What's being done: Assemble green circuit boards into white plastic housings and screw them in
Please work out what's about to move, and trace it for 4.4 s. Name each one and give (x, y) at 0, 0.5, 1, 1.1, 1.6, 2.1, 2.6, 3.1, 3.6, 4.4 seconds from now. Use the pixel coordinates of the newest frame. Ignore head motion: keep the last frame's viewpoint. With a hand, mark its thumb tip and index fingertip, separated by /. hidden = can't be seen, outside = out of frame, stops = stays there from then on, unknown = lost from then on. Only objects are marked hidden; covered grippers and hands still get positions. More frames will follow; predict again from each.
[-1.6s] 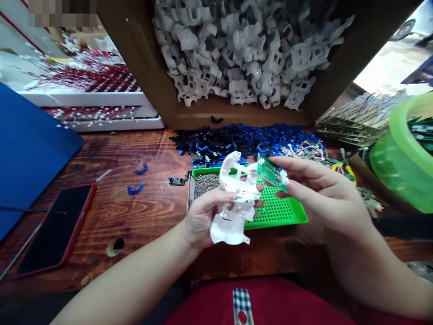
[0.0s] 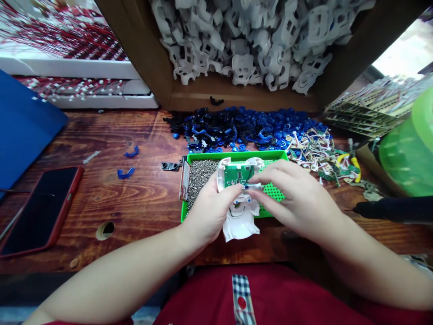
white plastic housing: (240, 201) (242, 202) (234, 196) (232, 190) (237, 196) (239, 184) (236, 177) (234, 178) (235, 177) (248, 178)
green rectangular circuit board: (239, 175) (239, 177) (232, 169) (230, 166) (238, 171) (239, 164) (234, 155) (231, 156) (233, 160) (249, 163)
small round blue button: hidden hidden hidden hidden hidden (290, 127) (234, 182) (235, 185) (234, 184) (246, 185)
left hand: (246, 184)/(245, 168) (245, 186)/(239, 169) (238, 176)/(236, 172) (237, 174)/(236, 171) (245, 184)/(242, 179) (234, 179)/(246, 171) (243, 182)/(238, 152) (245, 196)/(239, 156) (249, 188)/(246, 174) (261, 198)/(248, 165)
right hand: (256, 191)/(255, 185) (252, 183)/(251, 178) (259, 162)/(255, 163) (280, 146)/(276, 146) (281, 142)/(279, 138) (289, 134)/(290, 123) (243, 193)/(242, 185) (244, 194)/(241, 188) (294, 147)/(293, 144) (295, 141)/(300, 134)

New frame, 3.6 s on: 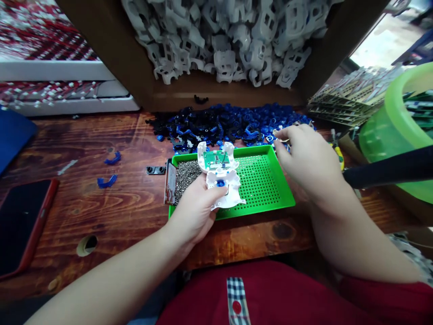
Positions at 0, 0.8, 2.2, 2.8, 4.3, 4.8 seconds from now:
white plastic housing: (221, 177) (234, 177) (239, 192) stops
green rectangular circuit board: (216, 160) (234, 161) (235, 169) stops
small round blue button: (221, 183) (232, 184) (235, 188) stops
narrow green circuit board with wire: hidden (282, 134) (253, 151) (232, 166) (246, 157) (242, 151)
left hand: (235, 186)/(232, 172) (247, 196)/(234, 164) (226, 176)/(232, 162) (227, 176)/(225, 161) unknown
right hand: (278, 142)/(278, 138) (281, 136)/(285, 129) (260, 145)/(255, 144) (241, 181)/(238, 163) (258, 166)/(255, 155) (259, 160)/(257, 149)

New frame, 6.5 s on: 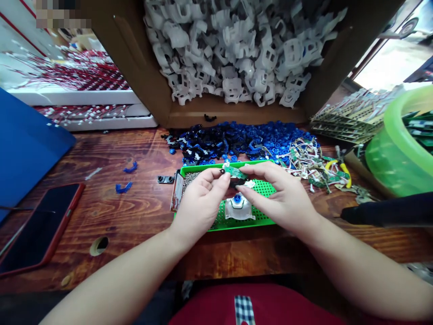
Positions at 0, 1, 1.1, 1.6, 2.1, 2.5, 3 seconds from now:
white plastic housing: (238, 200) (238, 200) (238, 200) (238, 196) (238, 181) stops
green rectangular circuit board: hidden hidden hidden (233, 177) (238, 159) (235, 161) (233, 159)
small round blue button: (237, 199) hidden hidden (239, 200) (237, 185) (234, 189) (236, 190)
narrow green circuit board with wire: (235, 172) (235, 173) (237, 173) (238, 173) (252, 163) (257, 160) (248, 170)
black plastic button strip: (236, 181) (238, 183) (239, 182) (239, 178) (253, 168) (256, 166) (248, 181)
left hand: (233, 175)/(232, 177) (235, 176)/(233, 179) (237, 178)/(236, 181) (234, 196)/(222, 204) (236, 182)/(235, 180) (243, 202)/(241, 175) (253, 207)/(237, 172)
right hand: (243, 189)/(240, 173) (240, 194)/(241, 172) (242, 190)/(244, 169) (247, 179)/(244, 171) (260, 171)/(255, 162) (264, 177)/(264, 157) (253, 193)/(255, 168)

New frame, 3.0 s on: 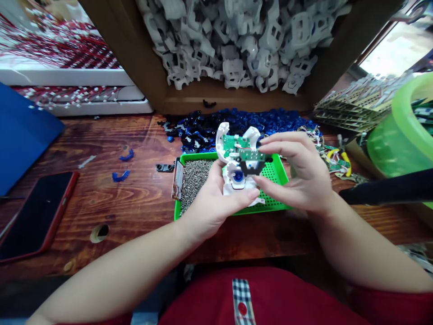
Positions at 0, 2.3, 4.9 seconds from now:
white plastic housing: (239, 168) (209, 159) (221, 170)
green rectangular circuit board: (236, 144) (201, 146) (214, 157)
narrow green circuit board with wire: (252, 155) (216, 162) (226, 176)
black plastic button strip: (252, 166) (218, 167) (228, 179)
dark electric screwdriver: (394, 190) hidden (348, 101)
left hand: (258, 193)/(240, 158) (233, 164)/(228, 150) (242, 179)/(241, 170)

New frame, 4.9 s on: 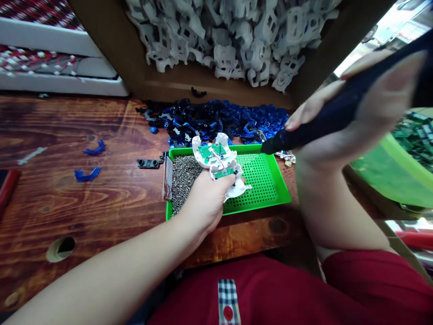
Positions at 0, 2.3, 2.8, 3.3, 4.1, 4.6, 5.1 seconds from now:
green rectangular circuit board: (212, 153) (220, 154) (216, 151) (218, 152) (222, 153) (220, 152) (217, 152)
dark electric screwdriver: (352, 101) (344, 129) (348, 78) (336, 82) (342, 108) (350, 140) (365, 117)

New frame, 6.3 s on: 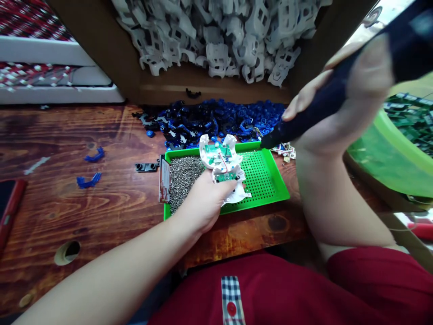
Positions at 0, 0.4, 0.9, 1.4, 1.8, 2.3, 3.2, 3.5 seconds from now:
white plastic housing: (223, 169) (228, 171) (231, 174) (233, 174) (224, 170) (225, 170) (231, 174) (232, 174)
green rectangular circuit board: (218, 153) (224, 154) (228, 153) (229, 154) (218, 154) (220, 155) (225, 159) (227, 159)
narrow green circuit board with wire: (227, 177) (230, 179) (234, 181) (235, 183) (227, 178) (228, 178) (232, 182) (234, 183)
black plastic button strip: (229, 180) (232, 183) (236, 185) (237, 187) (229, 181) (230, 181) (235, 185) (236, 187)
dark electric screwdriver: (342, 88) (333, 86) (324, 94) (337, 87) (337, 70) (323, 72) (304, 77) (293, 81)
left hand: (245, 182)/(241, 170) (250, 186)/(245, 169) (254, 186)/(248, 172) (253, 188)/(246, 174) (246, 182)/(243, 170) (248, 184)/(246, 168) (248, 190)/(247, 175) (249, 191)/(246, 174)

